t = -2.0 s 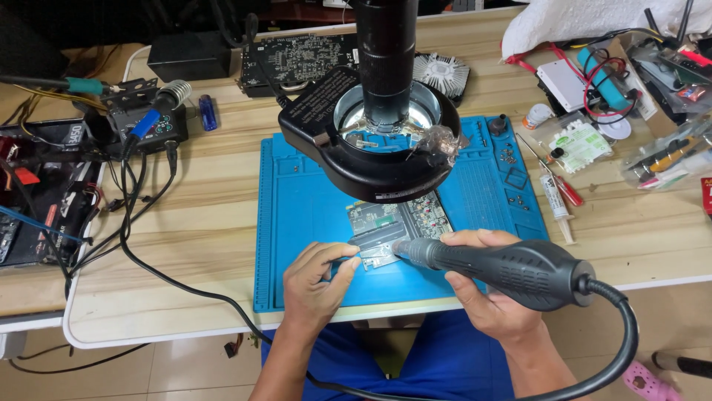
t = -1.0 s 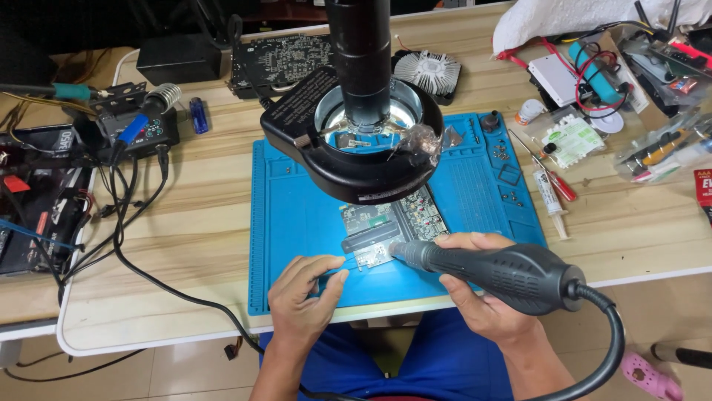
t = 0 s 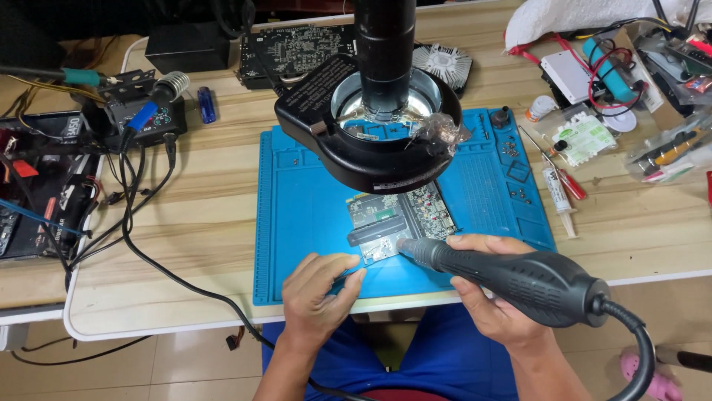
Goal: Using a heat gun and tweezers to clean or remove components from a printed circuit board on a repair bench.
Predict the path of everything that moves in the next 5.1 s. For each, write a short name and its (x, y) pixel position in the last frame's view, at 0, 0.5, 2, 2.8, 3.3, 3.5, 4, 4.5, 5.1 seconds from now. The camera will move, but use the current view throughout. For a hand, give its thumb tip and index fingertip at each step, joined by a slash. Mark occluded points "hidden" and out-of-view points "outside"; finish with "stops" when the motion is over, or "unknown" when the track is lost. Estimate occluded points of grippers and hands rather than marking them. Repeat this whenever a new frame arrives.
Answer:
dark gray heat gun: (507, 277) (508, 283) (515, 290) (507, 328) (491, 334) (490, 335) (396, 342) (296, 361) (261, 352)
black tweezers: (342, 277) (344, 283) (351, 289) (306, 271) (312, 265) (310, 267) (329, 281) (336, 274) (320, 296)
left hand: (362, 267)/(356, 262) (366, 268)/(362, 267) (372, 278)/(365, 275) (314, 277)/(307, 266) (318, 273)/(316, 256) (312, 272)/(317, 259) (365, 316)/(351, 292) (311, 323)/(293, 310) (291, 309)/(251, 299)
right hand: (457, 278)/(477, 239) (459, 284)/(491, 245) (463, 286)/(473, 250) (476, 314)/(525, 322) (443, 317)/(481, 306) (442, 318)/(480, 307) (400, 354)/(386, 323) (350, 305)/(339, 290) (323, 322)/(317, 313)

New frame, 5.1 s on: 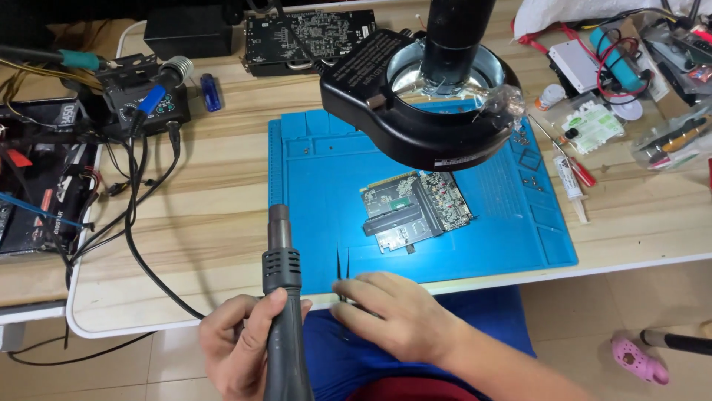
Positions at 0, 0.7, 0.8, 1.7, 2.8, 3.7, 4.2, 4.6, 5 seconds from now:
dark gray heat gun: (285, 345) (338, 332) (339, 332) (343, 326) (338, 322) (305, 317) stops
black tweezers: (343, 287) (454, 288) (450, 286) (431, 292) (416, 282) (430, 264) (418, 271) (463, 249) (466, 250)
small black chip: (409, 248) (409, 248) (409, 248) (408, 255) (394, 243) (395, 239) (394, 235) (419, 248) (472, 238)
left hand: (311, 301)/(274, 291) (353, 305)/(333, 285) (354, 303)/(337, 286) (355, 303)/(344, 280) (348, 292)/(334, 272) (330, 282)/(308, 263) (331, 283)/(310, 262) (330, 279)/(302, 265) (334, 281)/(303, 265)
right hand: (345, 313)/(338, 305) (439, 284)/(456, 282) (434, 280)/(449, 277) (417, 284)/(427, 278) (406, 280)/(411, 275) (414, 260)/(424, 255) (411, 268)/(417, 265) (463, 255)/(468, 245) (476, 246)/(468, 243)

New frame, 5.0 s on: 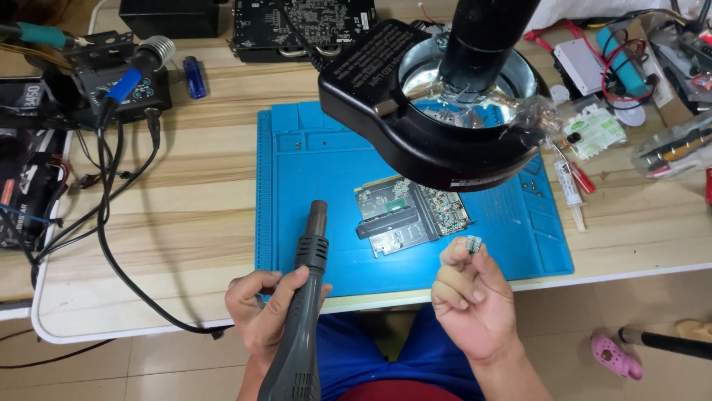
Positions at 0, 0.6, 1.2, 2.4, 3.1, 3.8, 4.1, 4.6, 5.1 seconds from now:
black tweezers: (467, 256) (464, 255) (468, 261) (428, 258) (390, 260) (381, 274) (375, 284) (378, 275) (395, 286)
small black chip: (474, 244) (473, 254) (481, 278) (337, 257) (337, 257) (337, 257) (337, 257) (336, 259) (364, 248)
right hand: (478, 251)/(468, 248) (468, 260)/(465, 254) (473, 259)/(461, 254) (413, 263)/(417, 250) (381, 265)/(385, 258) (368, 279)/(374, 266) (360, 283)/(368, 276) (366, 278)/(371, 270) (383, 290)/(388, 280)

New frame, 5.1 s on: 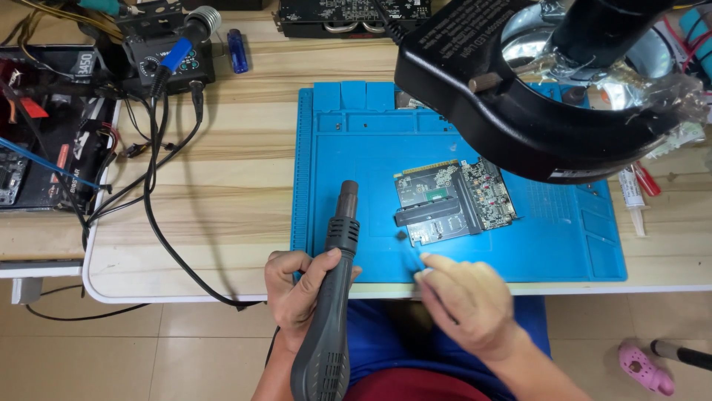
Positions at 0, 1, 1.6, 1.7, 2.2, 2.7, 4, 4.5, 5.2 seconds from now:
dark gray heat gun: (332, 301) (353, 308) (390, 343) (394, 339) (390, 331) (370, 324) (360, 312) (364, 310) (347, 309)
black tweezers: (429, 277) (552, 278) (529, 241) (528, 237) (533, 236) (533, 236) (556, 239) (589, 258) (520, 267)
left hand: (356, 267)/(329, 247) (381, 284)/(360, 261) (414, 322)/(404, 303) (416, 319)/(406, 299) (411, 317)/(402, 292) (388, 307)/(380, 284) (376, 303)/(368, 274) (380, 302)/(373, 269) (371, 271)/(354, 250)
right hand: (417, 280)/(424, 271) (522, 265)/(545, 260) (520, 247)/(528, 230) (516, 248)/(529, 229) (505, 253)/(530, 227) (514, 252)/(539, 227) (564, 251)/(566, 233) (587, 259)/(594, 248) (504, 265)/(512, 248)

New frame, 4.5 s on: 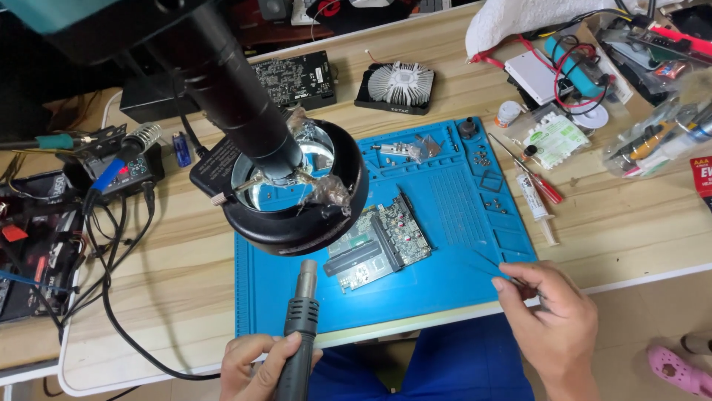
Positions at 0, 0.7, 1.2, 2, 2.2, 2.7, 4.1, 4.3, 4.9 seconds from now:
black tweezers: (507, 277) (434, 300) (405, 282) (405, 290) (405, 289) (408, 288) (403, 293) stops
left hand: (319, 355)/(294, 327) (310, 326)/(278, 312) (317, 326)/(286, 310) (320, 329)/(289, 312) (320, 327)/(290, 312) (322, 329)/(293, 312) stops
right hand: (501, 280)/(503, 268) (415, 301)/(417, 285) (394, 289)/(394, 277) (388, 290)/(389, 280) stops

